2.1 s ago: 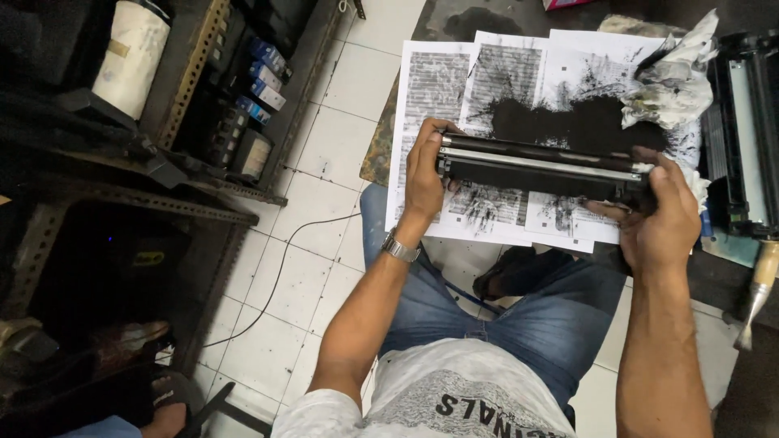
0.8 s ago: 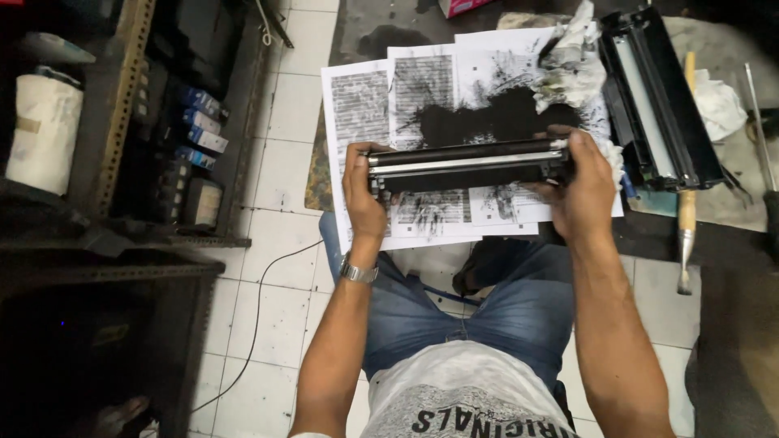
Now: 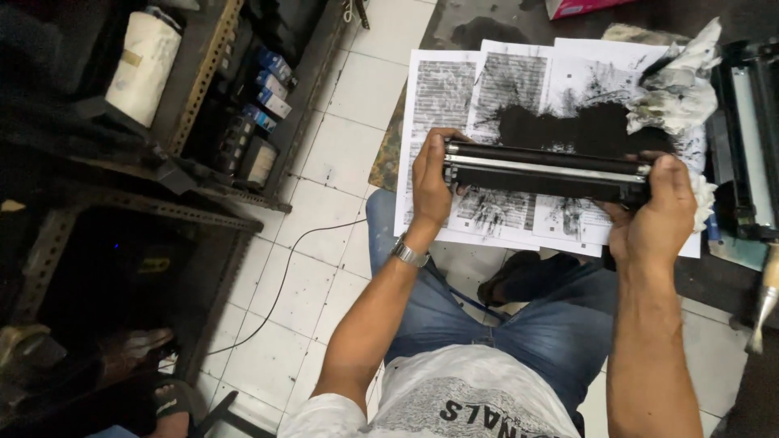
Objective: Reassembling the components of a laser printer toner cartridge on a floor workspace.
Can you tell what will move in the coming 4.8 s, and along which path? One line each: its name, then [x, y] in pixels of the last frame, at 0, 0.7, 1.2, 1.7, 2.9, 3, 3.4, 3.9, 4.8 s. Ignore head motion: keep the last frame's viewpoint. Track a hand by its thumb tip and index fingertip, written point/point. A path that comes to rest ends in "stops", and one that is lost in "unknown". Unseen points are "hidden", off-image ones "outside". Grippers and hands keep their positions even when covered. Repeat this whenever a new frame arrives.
black toner cartridge half with roller and silver blade: [545, 173] [548, 175] [550, 180] [553, 177] [567, 197] [567, 198] [568, 195] [577, 187] [574, 191]
left hand: [436, 139]/[464, 136] [429, 141]/[460, 143] [434, 139]/[461, 142] [437, 136]/[466, 142] [519, 182]/[570, 173] [519, 185]/[572, 175] [514, 182]/[568, 173] [518, 168]/[571, 169] [520, 178]/[574, 167]
right hand: [671, 160]/[653, 159] [682, 159]/[668, 147] [682, 167]/[667, 156] [694, 159]/[673, 145] [711, 148]/[692, 134] [712, 145]/[692, 139] [712, 142]/[692, 137] [725, 131]/[691, 127] [721, 131]/[703, 119]

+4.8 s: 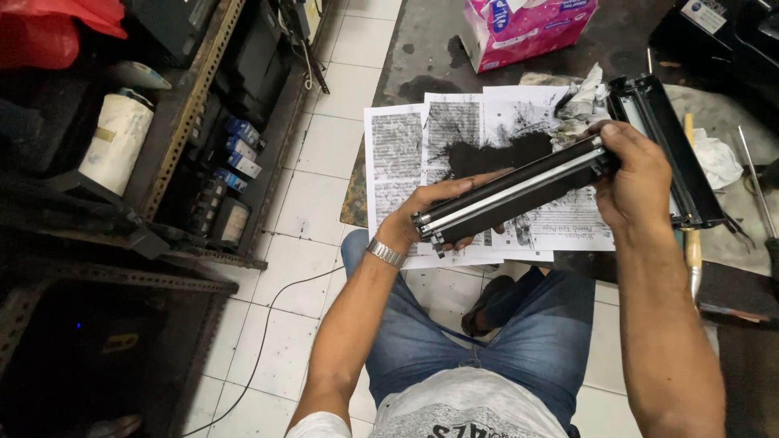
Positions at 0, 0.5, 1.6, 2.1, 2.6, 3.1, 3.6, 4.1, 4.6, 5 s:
right hand: [612, 132]/[598, 125] [619, 128]/[606, 121] [619, 126]/[604, 115] [626, 125]/[614, 113] [627, 123]/[614, 114] [628, 122]/[605, 109] [621, 128]/[599, 122] [623, 123]/[604, 122] [625, 128]/[604, 115] [629, 123]/[601, 114]

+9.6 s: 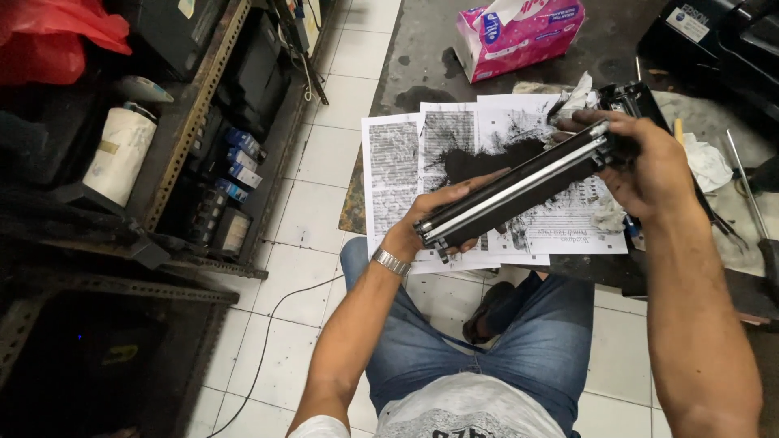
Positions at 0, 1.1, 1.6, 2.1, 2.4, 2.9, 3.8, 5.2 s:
right hand: [618, 127]/[584, 116] [623, 114]/[594, 109] [629, 115]/[595, 110] [627, 106]/[604, 110] [626, 118]/[604, 102] [637, 113]/[604, 104] [629, 107]/[615, 104] [627, 108]/[617, 98]

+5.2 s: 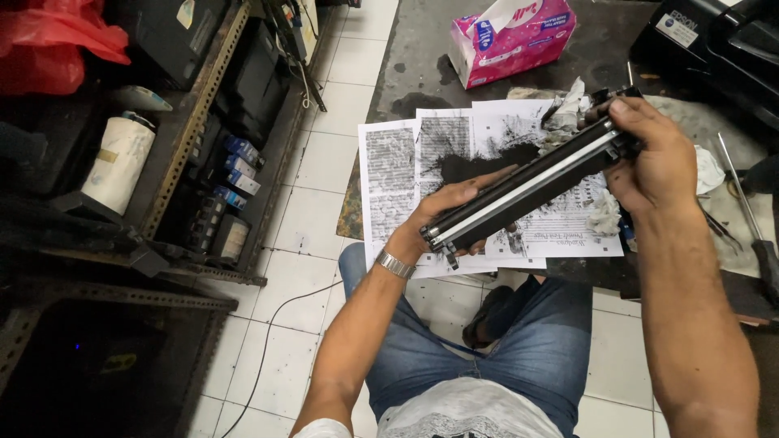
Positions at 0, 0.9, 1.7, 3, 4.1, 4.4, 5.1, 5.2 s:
crumpled clean white tissue: [708, 170] [708, 170] [708, 170] [708, 170] [695, 153] [741, 102] [585, 130] [581, 126]
left hand: [474, 190]/[514, 170] [474, 194]/[515, 173] [473, 186]/[513, 170] [480, 191]/[520, 175] [470, 195]/[501, 163] [470, 196]/[497, 161] [487, 220]/[504, 176] [487, 222]/[505, 176]
right hand: [622, 109]/[612, 99] [622, 103]/[613, 105] [626, 108]/[604, 111] [632, 117]/[610, 115] [706, 169]/[715, 152] [744, 113]/[746, 116] [583, 142]/[589, 120] [581, 136]/[587, 121]

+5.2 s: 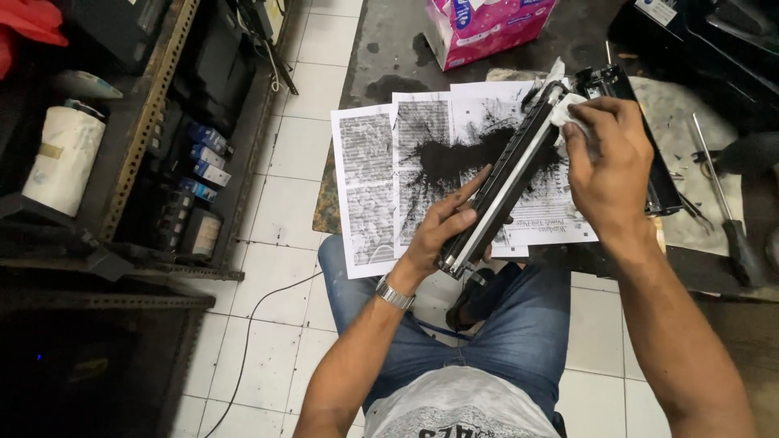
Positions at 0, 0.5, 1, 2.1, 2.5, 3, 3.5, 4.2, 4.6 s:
black toner cartridge half with roller and silver blade: [506, 180] [510, 184] [512, 185] [521, 183] [520, 182] [529, 175] [532, 165] [535, 163] [536, 170]
crumpled clean white tissue: [570, 118] [551, 143] [584, 126] [593, 133] [565, 154] [544, 196] [525, 223] [502, 233] [554, 214]
left hand: [474, 219]/[491, 169] [480, 224]/[492, 173] [485, 229]/[497, 173] [493, 233]/[504, 176] [496, 223]/[507, 172] [499, 210]/[508, 163] [502, 199]/[514, 157] [497, 193]/[516, 154] [496, 210]/[516, 159]
right hand: [570, 128]/[576, 113] [541, 153]/[544, 145] [575, 139]/[583, 112] [585, 133]/[585, 119] [559, 158]/[557, 149] [527, 211]/[518, 204] [512, 238]/[498, 233] [507, 240]/[500, 230] [522, 217]/[531, 204]

